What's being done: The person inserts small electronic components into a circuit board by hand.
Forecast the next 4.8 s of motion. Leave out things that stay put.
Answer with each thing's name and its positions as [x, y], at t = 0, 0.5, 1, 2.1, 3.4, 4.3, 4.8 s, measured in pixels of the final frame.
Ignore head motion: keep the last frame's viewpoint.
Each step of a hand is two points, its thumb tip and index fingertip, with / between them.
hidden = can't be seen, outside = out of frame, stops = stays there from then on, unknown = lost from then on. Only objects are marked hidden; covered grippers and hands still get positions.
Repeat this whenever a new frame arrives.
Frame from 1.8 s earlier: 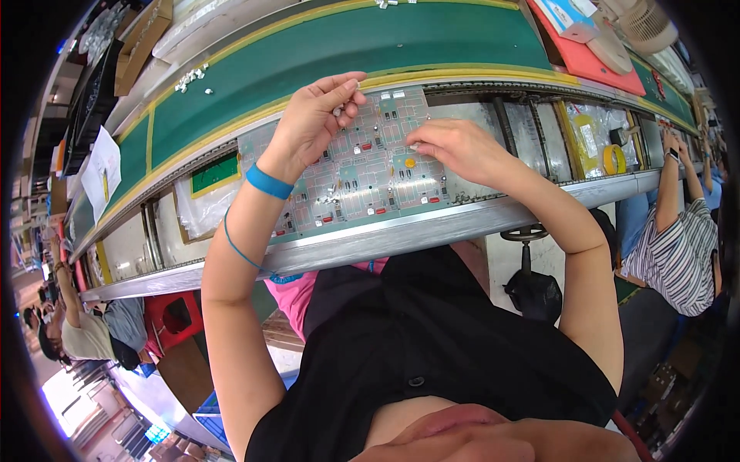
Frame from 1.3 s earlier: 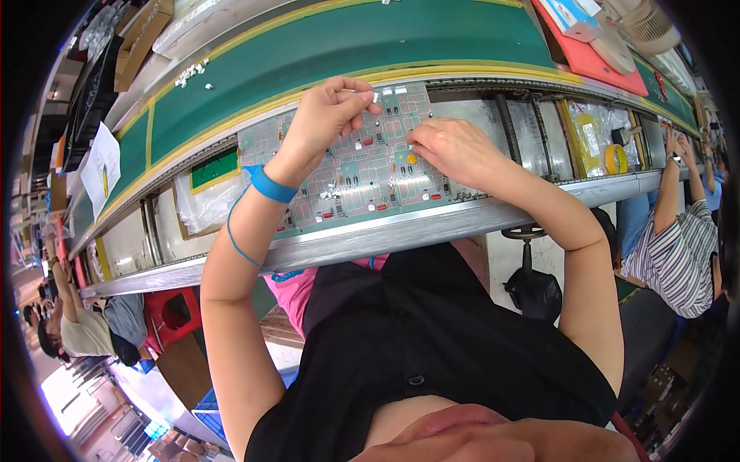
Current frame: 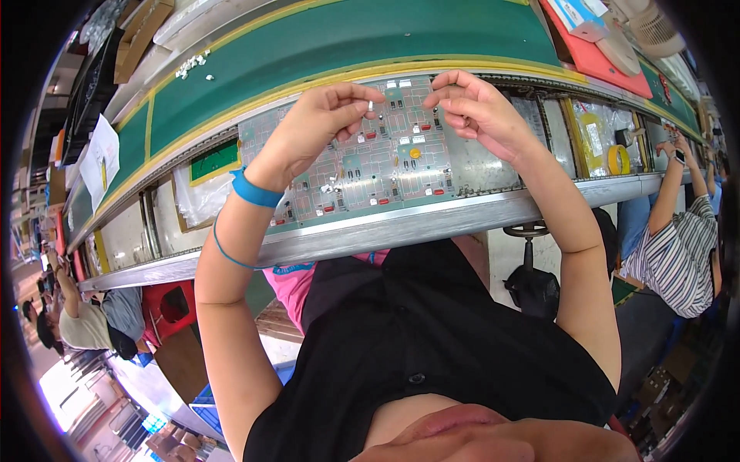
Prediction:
small white connector: [370, 106] [339, 84] [306, 80] hidden [336, 96] stops
small white connector: hidden [418, 91] [350, 90] stops
small white connector: hidden hidden hidden hidden hidden [322, 100] [336, 123]
left hand: [371, 107]/[382, 100] [331, 82]/[341, 76] [302, 79]/[310, 72] [338, 90]/[341, 87] [303, 67]/[316, 73] [316, 99]/[321, 92] [347, 143]/[346, 140]
right hand: [440, 100]/[431, 87] [412, 79]/[407, 86] [357, 83]/[351, 79] [380, 69]/[364, 59] [371, 145]/[366, 134] [375, 132]/[365, 120] [386, 88]/[376, 88]

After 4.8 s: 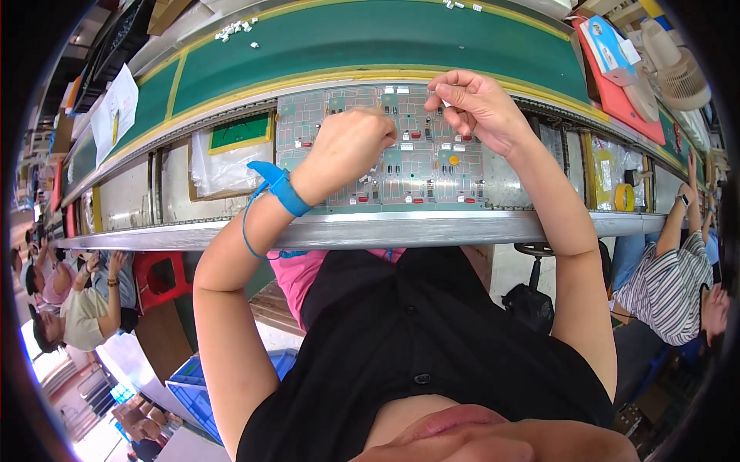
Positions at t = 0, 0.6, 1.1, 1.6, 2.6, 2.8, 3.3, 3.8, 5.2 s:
small white connector: [383, 116] [394, 146] stops
small white connector: [445, 103] [427, 97] [353, 83] [353, 86] [352, 92] stops
small white connector: hidden hidden hidden [308, 85] hidden hidden [339, 92] stops
small white connector: hidden hidden hidden hidden hidden hidden [416, 56] [352, 150] [355, 148]
left hand: [389, 138]/[387, 135] [380, 139]/[387, 128] [302, 94]/[315, 98] [300, 83]/[314, 82] [337, 91]/[336, 88] [336, 93]/[335, 92] [295, 59]/[306, 48] [257, 48]/[260, 46] [336, 143]/[337, 138]
right hand: [441, 94]/[430, 91] [424, 102]/[413, 97] [356, 89]/[356, 83] [355, 93]/[355, 87] [473, 6]/[485, 5] [478, 6]/[483, 3] [423, 57]/[418, 49] [365, 153]/[357, 145] [436, 9]/[440, 2]

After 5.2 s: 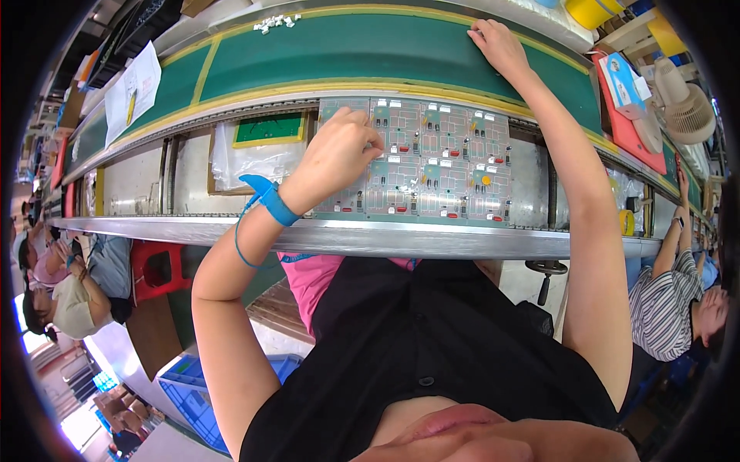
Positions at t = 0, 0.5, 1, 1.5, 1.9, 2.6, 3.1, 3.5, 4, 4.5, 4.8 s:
small white connector: hidden hidden hidden hidden hidden [440, 129] [344, 101] [359, 102] [378, 103] stops
small white connector: hidden hidden hidden hidden hidden hidden hidden hidden [415, 82] [423, 105] [402, 106]
handful of white connectors: hidden hidden [271, 20] [272, 26] [266, 25] [249, 43] [258, 51] hidden hidden hidden hidden
left hand: [375, 151]/[377, 147] [374, 147]/[375, 139] [267, 29]/[275, 11] [270, 28]/[272, 23] [262, 25]/[264, 17] [238, 33]/[251, 27] [258, 42]/[268, 39] [265, 50]/[280, 46] [336, 74]/[340, 71] [366, 102]/[368, 99] [361, 103]/[362, 101]
right hand: [474, 33]/[478, 26] [480, 31]/[488, 29] [504, 28]/[502, 32] [499, 158]/[487, 159] [494, 180]/[491, 172] [441, 134]/[433, 126] [353, 100]/[351, 96] [352, 102]/[351, 98] [411, 96]/[396, 85] [427, 110]/[421, 103] [412, 114]/[405, 107]

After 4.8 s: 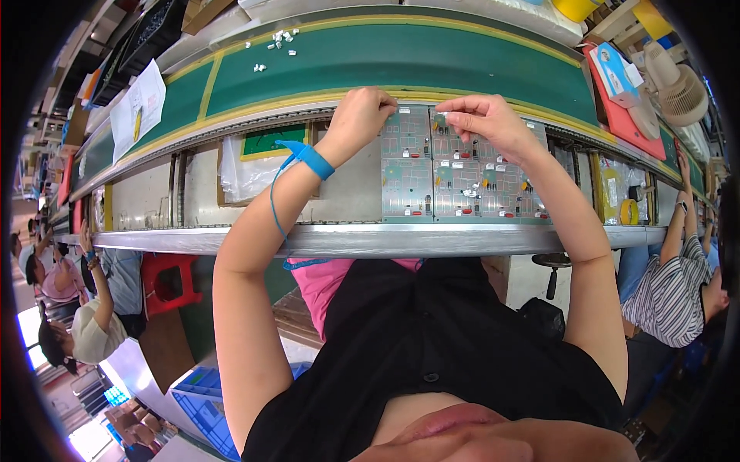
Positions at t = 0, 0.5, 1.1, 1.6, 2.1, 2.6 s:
small white connector: [441, 112] [413, 162] [417, 162] stops
left hand: [392, 109]/[392, 107] [381, 94]/[388, 89] [386, 127]/[391, 120] [383, 147]/[387, 140] [392, 149]/[391, 141] [395, 153]/[395, 148]
right hand: [448, 120]/[439, 113] [422, 166]/[418, 159] [424, 165]/[417, 155] [515, 193]/[513, 183] [551, 214]/[552, 205] [550, 215]/[552, 206]

